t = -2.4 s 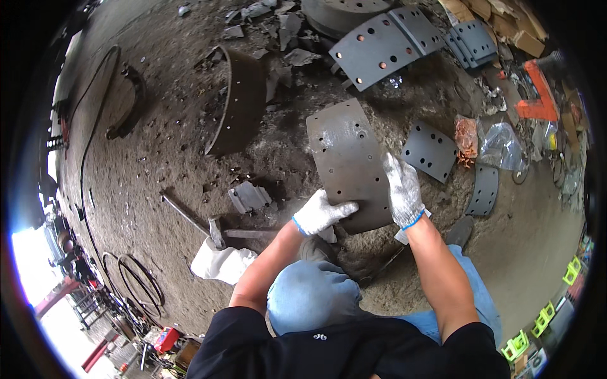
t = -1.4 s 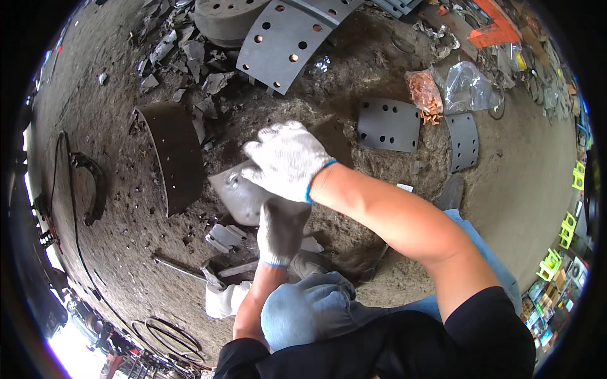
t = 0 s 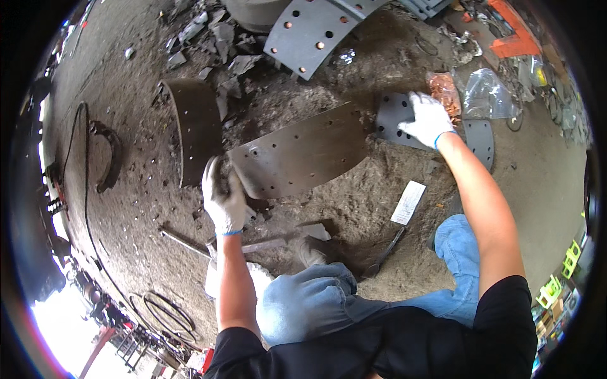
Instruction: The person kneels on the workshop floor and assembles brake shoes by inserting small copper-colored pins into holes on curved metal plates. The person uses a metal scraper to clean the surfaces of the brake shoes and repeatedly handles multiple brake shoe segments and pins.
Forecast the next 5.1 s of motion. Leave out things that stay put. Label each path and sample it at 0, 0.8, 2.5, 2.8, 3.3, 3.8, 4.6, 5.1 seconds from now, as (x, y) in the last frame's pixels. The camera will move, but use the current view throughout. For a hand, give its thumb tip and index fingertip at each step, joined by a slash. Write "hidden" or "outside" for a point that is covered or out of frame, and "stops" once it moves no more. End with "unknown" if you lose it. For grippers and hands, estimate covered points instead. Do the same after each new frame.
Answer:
curved steel brake shoe: (299, 153) (310, 149) (282, 168) (284, 173) stops
gray perforated brake lining: (403, 120) (406, 115) (321, 137) (329, 140) stops
copper rivet pin: hidden hidden hidden (408, 124) (364, 149) (355, 155) stops
left hand: (232, 173)/(217, 157) (252, 118)/(253, 128) (279, 125)/(282, 108) (289, 127)/(289, 111) stops
right hand: (404, 124)/(413, 91) (429, 87)/(416, 85) (438, 118)/(441, 113) (412, 122)/(410, 119) (364, 157)/(363, 148) (358, 162)/(352, 151) (357, 151)/(352, 152) (354, 152)/(352, 150)

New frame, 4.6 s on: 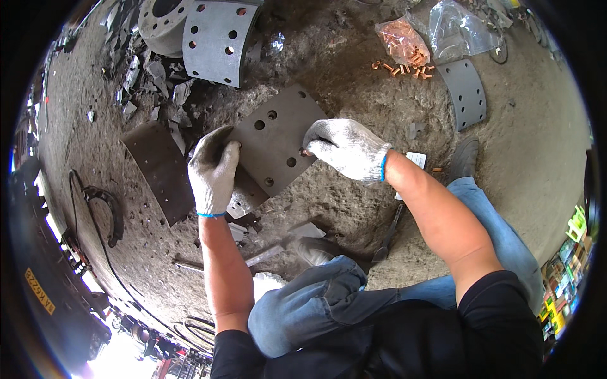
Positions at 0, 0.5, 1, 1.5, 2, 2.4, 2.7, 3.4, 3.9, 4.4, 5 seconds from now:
gray perforated brake lining: (279, 140) (279, 139) (276, 139) (280, 141) (282, 141) (278, 143) (275, 145) (269, 151) (270, 150) (282, 141) (283, 151)
copper rivet pin: hidden hidden hidden hidden hidden (287, 93) hidden hidden hidden (269, 117) (269, 117)
right hand: (311, 147)/(310, 147) (308, 149)/(307, 146) (309, 149)/(318, 108) (359, 86)/(357, 80) (359, 72)/(362, 69) (289, 97)/(288, 91) (278, 115)/(279, 108) (281, 141)/(282, 109) (270, 131)/(279, 110) (388, 68)/(394, 61) (254, 137)/(250, 131)

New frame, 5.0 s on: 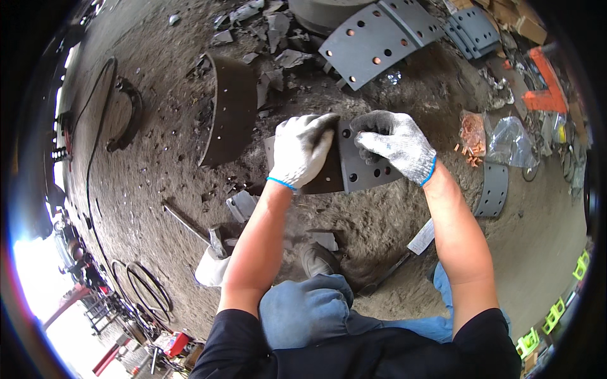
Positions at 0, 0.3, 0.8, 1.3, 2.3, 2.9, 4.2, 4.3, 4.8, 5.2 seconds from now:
curved steel brake shoe: (324, 176) (327, 176) (323, 176) (316, 173) (326, 169) (326, 165) (316, 177) (316, 176) (315, 182) (308, 184)
gray perforated brake lining: (368, 161) (366, 164) (353, 163) (366, 153) (358, 159) (374, 148) (369, 153) (367, 153) (355, 156) (345, 156)
copper rivet pin: hidden hidden hidden hidden hidden hidden hidden (419, 152) (406, 128) (406, 128)
left hand: (328, 133)/(333, 117) (331, 134)/(335, 119) (334, 128)/(325, 118) (342, 134)/(328, 122) (361, 131)/(346, 125) (363, 129)/(348, 122) (344, 130)/(337, 115) (337, 130)/(332, 115) (318, 132)/(317, 118) (313, 133)/(304, 122)
right hand: (362, 136)/(357, 130) (355, 134)/(348, 128) (347, 129)/(354, 119) (442, 145)/(446, 138) (372, 173)/(372, 154) (415, 162)/(413, 151) (439, 164)/(437, 158) (424, 151)/(417, 149) (395, 132)/(387, 129) (393, 130)/(388, 128)

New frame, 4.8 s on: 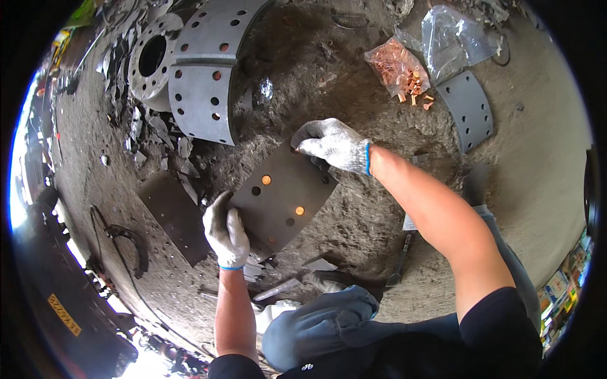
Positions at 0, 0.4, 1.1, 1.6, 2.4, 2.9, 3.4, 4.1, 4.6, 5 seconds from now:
curved steel brake shoe: (258, 248) (254, 252) (256, 255) (260, 256) (259, 256) (259, 240) (247, 228) (309, 199) (308, 175) (307, 170)
gray perforated brake lining: (282, 198) (277, 199) (277, 199) (281, 199) (280, 200) (269, 212) (281, 200) (299, 265) (280, 235) (282, 232)
copper rivet pin: hidden hidden hidden (403, 117) (323, 182) hidden hidden hidden hidden hidden
left hand: (231, 208)/(227, 194) (228, 212)/(223, 200) (225, 215)/(219, 200) (229, 211)/(222, 197) (228, 212)/(222, 198) (227, 205)/(221, 187) (290, 243)/(300, 230) (278, 217)/(283, 206) (258, 181)/(258, 181) (253, 180)/(249, 173)
right hand: (301, 148)/(294, 149) (298, 146)/(298, 142) (369, 126)/(366, 119) (405, 120)/(402, 116) (329, 177)/(327, 172) (276, 201)/(268, 164) (244, 191)/(249, 177) (325, 260)/(331, 253) (368, 230)/(379, 211) (484, 125)/(493, 113)

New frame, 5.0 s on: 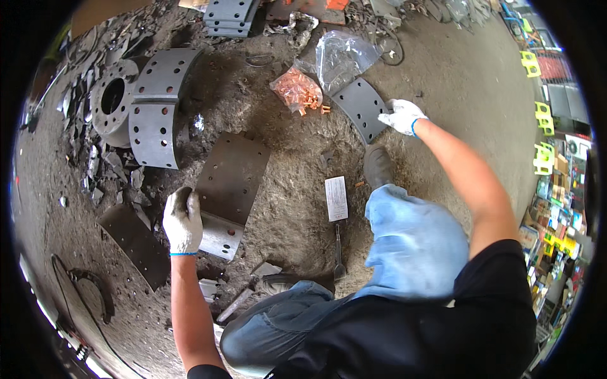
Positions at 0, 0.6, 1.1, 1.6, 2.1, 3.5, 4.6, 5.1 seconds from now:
curved steel brake shoe: (230, 182) (228, 192) (257, 223) (258, 225) (253, 232) (265, 229) stops
gray perforated brake lining: (219, 236) (218, 242) (273, 239) (270, 237) (266, 245) (271, 242) stops
gray perforated brake lining: (363, 109) (346, 108) (244, 167) (252, 172) (247, 180) stops
left hand: (191, 194)/(188, 190) (185, 219)/(183, 220) (225, 230)/(225, 231) (221, 222)/(219, 222) (222, 221)/(213, 216) (228, 216)/(216, 212) stops
right hand: (378, 118)/(388, 107) (365, 87)/(354, 90) (269, 150)/(266, 160) (273, 168)/(277, 176) (269, 181)/(280, 184) (294, 119)/(295, 122) (278, 164)/(264, 158) (277, 167)/(268, 166)

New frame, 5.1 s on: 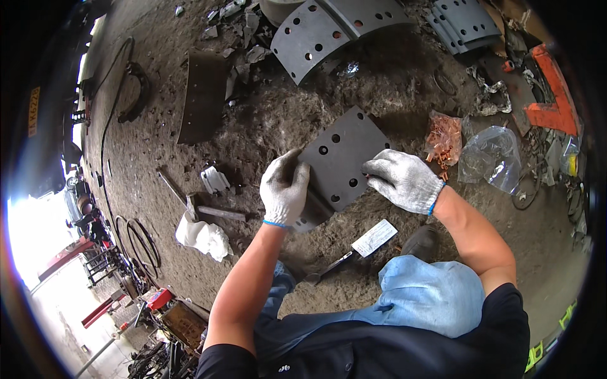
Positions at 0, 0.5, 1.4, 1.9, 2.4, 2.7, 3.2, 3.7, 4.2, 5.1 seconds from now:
curved steel brake shoe: (316, 204) (314, 203) (313, 203) (317, 208) (310, 209) (309, 205) (309, 206) (315, 204) (319, 204) (307, 191)
gray perforated brake lining: (343, 157) (341, 156) (345, 158) (341, 168) (334, 170) (328, 169) (341, 159) stops
left hand: (302, 165)/(296, 151) (301, 164)/(296, 150) (299, 165)/(291, 154) (304, 166)/(295, 155) (298, 167)/(290, 156) (294, 166)/(288, 156) (294, 167)/(287, 156) (294, 162)/(294, 154) (299, 162)/(296, 154) (315, 192)/(290, 147)
right hand: (374, 180)/(369, 171) (371, 169)/(369, 157) (448, 178)/(451, 172) (339, 143)/(335, 130) (338, 146)/(338, 137) (332, 158)/(336, 143) (382, 188)/(384, 177) (431, 163)/(432, 155) (342, 204)/(345, 200) (382, 197)/(386, 188)

